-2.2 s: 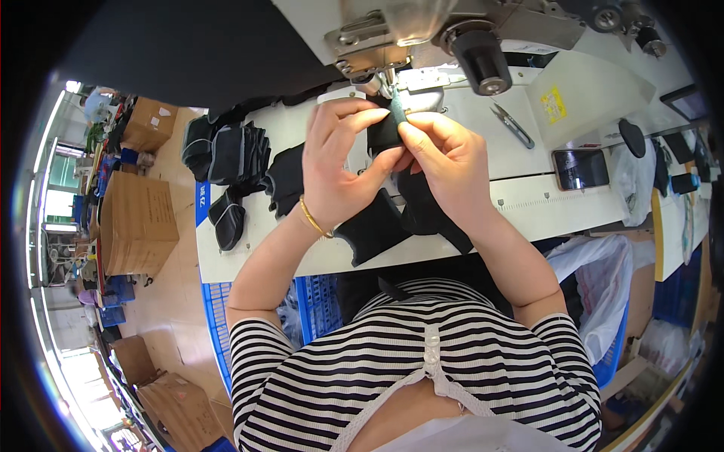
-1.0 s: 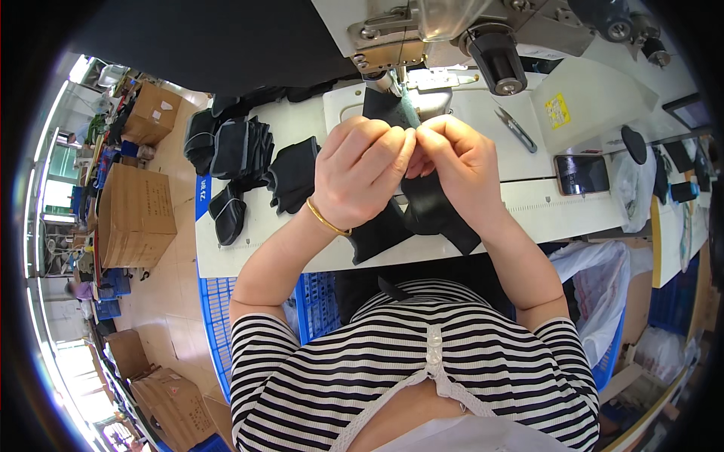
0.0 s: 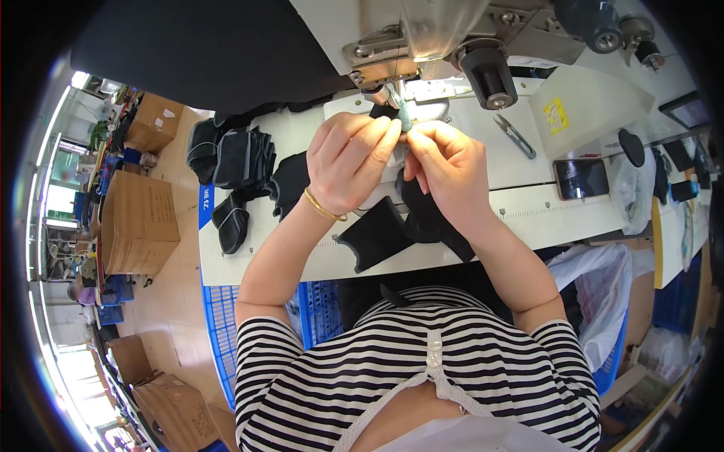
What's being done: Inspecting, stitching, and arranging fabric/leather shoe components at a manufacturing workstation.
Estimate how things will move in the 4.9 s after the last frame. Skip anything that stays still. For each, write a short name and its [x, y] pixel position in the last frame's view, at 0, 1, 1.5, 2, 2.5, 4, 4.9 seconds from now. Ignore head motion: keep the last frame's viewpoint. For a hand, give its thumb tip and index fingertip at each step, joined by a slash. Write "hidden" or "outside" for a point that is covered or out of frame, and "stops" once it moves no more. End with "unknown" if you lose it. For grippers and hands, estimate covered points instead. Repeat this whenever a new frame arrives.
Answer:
black shoe piece with grey edge: [389, 114] [383, 103] [379, 98] [372, 115] [318, 176] hidden hidden
black shoe piece with grey edge: [373, 234] [373, 234] [373, 234] [373, 234] [373, 234] [415, 220] [417, 214]
left hand: [379, 148]/[394, 124] [380, 116]/[387, 104] [378, 114]/[383, 103] [374, 112]/[366, 98] [309, 190]/[315, 163] [405, 183]/[397, 184] [413, 177]/[411, 169]
right hand: [412, 137]/[405, 152] [402, 165]/[396, 176] [410, 170]/[401, 178] [464, 179]/[466, 173] [443, 189]/[456, 168] [431, 202]/[428, 189] [432, 189]/[433, 183]

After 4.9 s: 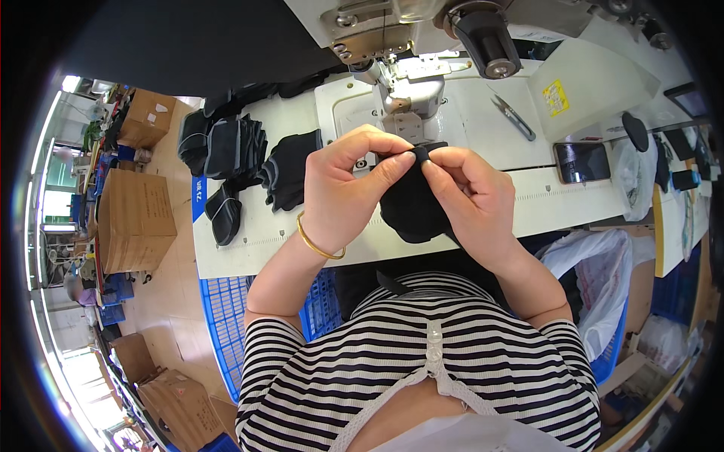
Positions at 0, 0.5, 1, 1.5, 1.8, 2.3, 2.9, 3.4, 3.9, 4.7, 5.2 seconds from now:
black shoe piece with grey edge: [412, 198] [381, 168] [388, 165] [385, 161] [378, 146] [375, 141] [372, 139] [374, 132] [376, 134] [368, 115] [385, 118]
black leather panel: [428, 194] [391, 215] [400, 212] [396, 205] [375, 199] [374, 199] [368, 190] hidden hidden hidden hidden
left hand: [407, 159]/[405, 151] [380, 119]/[381, 113] [376, 122]/[378, 117] [377, 117]/[376, 110] [375, 93]/[377, 86] [377, 91]/[377, 83] [370, 87]/[368, 74] [372, 93]/[365, 82] [374, 94]/[373, 81] [352, 67]/[355, 45] [396, 137]/[386, 105]
right hand: [427, 171]/[428, 165] [423, 167]/[418, 171] [424, 168]/[419, 172] [419, 169]/[414, 168] [421, 138]/[408, 148] unknown

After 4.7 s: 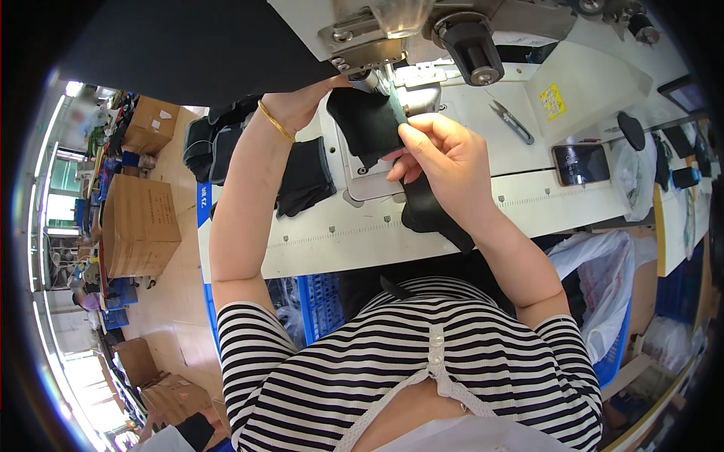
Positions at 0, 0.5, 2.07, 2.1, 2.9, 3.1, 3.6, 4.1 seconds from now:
black shoe piece with grey edge: [368, 122] [385, 125] [381, 113] [382, 113] [384, 101] [382, 95] [377, 82] [364, 80]
left hand: [352, 76]/[355, 54] [395, 143]/[385, 112] [376, 148]/[390, 131] [377, 150]/[390, 132] [367, 131]/[379, 104] [370, 120]/[377, 99] [373, 104]/[377, 92] [379, 108]/[379, 92]
right hand: [406, 130]/[397, 137] [406, 132]/[400, 128] [412, 138]/[408, 154] [411, 138]/[408, 154] [411, 129]/[398, 139] [410, 132]/[400, 142] [407, 136]/[398, 148] [406, 154]/[399, 164]

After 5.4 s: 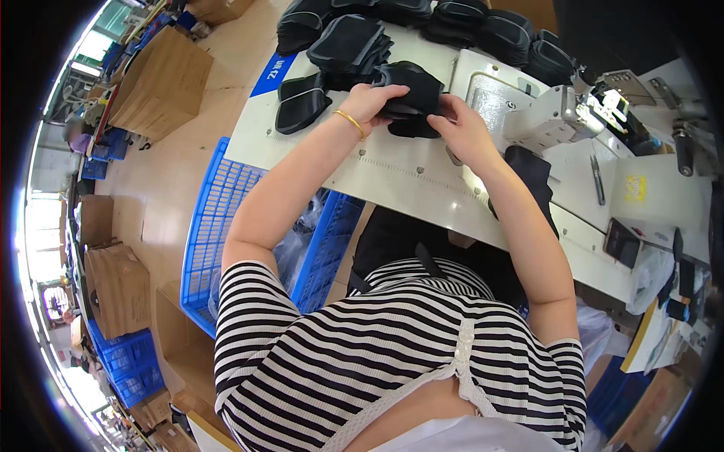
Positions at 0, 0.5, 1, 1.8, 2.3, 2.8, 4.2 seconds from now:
stack of stitched black shoe pieces: [409, 97] [404, 108] [401, 111] [576, 325] [554, 320] [549, 316] hidden
left hand: [403, 93]/[395, 93] [399, 100]/[381, 90] [397, 119]/[400, 101] [524, 270]/[554, 251] [529, 268]/[544, 262] [529, 272]/[541, 267] [316, 276]/[316, 262]
right hand: [430, 118]/[441, 99] [424, 122]/[436, 101] [425, 128]/[448, 102] [561, 330]/[569, 318] [547, 316]/[547, 322] [544, 308]/[546, 320] [340, 270]/[315, 259]

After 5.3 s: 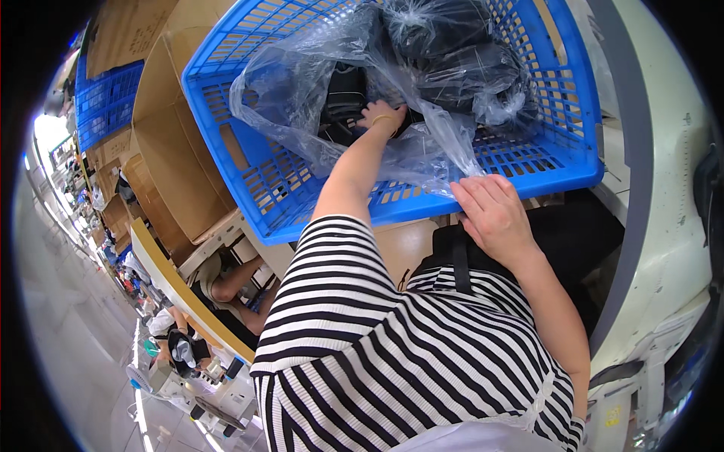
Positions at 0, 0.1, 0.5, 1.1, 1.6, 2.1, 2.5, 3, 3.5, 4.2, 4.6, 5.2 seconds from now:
bundle of black shoe pieces: [344, 96] [344, 96] [340, 105] [348, 105] outside [549, 451] [641, 354] [642, 376] [633, 410] [629, 377] [636, 405] [633, 407]
white elastic band: [345, 93] [345, 93] [340, 97] [345, 99] [593, 419] outside hidden hidden hidden hidden hidden hidden
clear plastic bag: [339, 107] [349, 103] [343, 112] [363, 135] stops
left hand: [401, 109]/[376, 110] [416, 113]/[389, 107] [386, 131]/[374, 127] [321, 133]/[337, 94] [587, 386]/[623, 326] [538, 422]/[581, 393] [658, 353]/[660, 332] [646, 357]/[661, 321] [663, 354]/[657, 334] [669, 339]/[658, 321] [672, 346]/[658, 326] [625, 388]/[646, 360]
right hand: [466, 219]/[453, 188] [471, 210]/[460, 185] [466, 207]/[456, 185] [462, 227]/[465, 190] [579, 382]/[593, 388] [594, 436]/[584, 439] [568, 421]/[567, 417] [576, 427]/[575, 424] [607, 387]/[617, 396] [636, 420]/[638, 419] [617, 391]/[620, 402] [605, 401]/[647, 361]

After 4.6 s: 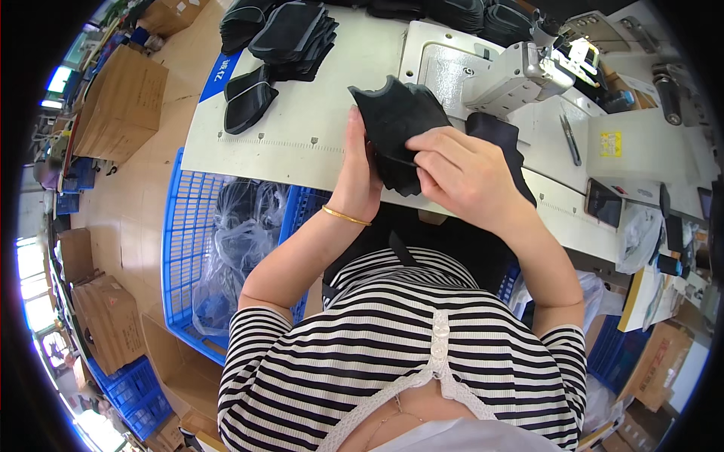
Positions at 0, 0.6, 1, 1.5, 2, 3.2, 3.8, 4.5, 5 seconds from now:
bundle of black shoe pieces: [402, 136] [399, 142] [402, 119] [407, 149] [407, 148] [431, 155] [425, 151] stops
black leather panel with size mark: [494, 136] [494, 136] [494, 136] [494, 136] [437, 146] [450, 154] stops
black leather panel: hidden hidden hidden hidden hidden [493, 152] [526, 170] hidden hidden
stack of black pieces with grey edges: [293, 35] [293, 35] [293, 35] [293, 35] [293, 35] [293, 35] [293, 35] [287, 37] [326, 32]
left hand: [343, 109]/[395, 114] [399, 161]/[397, 129] [304, 113]/[374, 120] [375, 111]/[397, 124] [357, 98]/[396, 121] [439, 150]/[430, 133] [336, 79]/[289, 57] [290, 18]/[285, 36] [329, 16]/[323, 33]
right hand: [430, 167]/[427, 161] [422, 188]/[421, 121] [432, 162]/[433, 112] [435, 174]/[438, 160] [424, 114]/[420, 102] [502, 162]/[524, 156] [538, 158]/[533, 151] [316, 36]/[339, 53] [350, 24]/[381, 6]

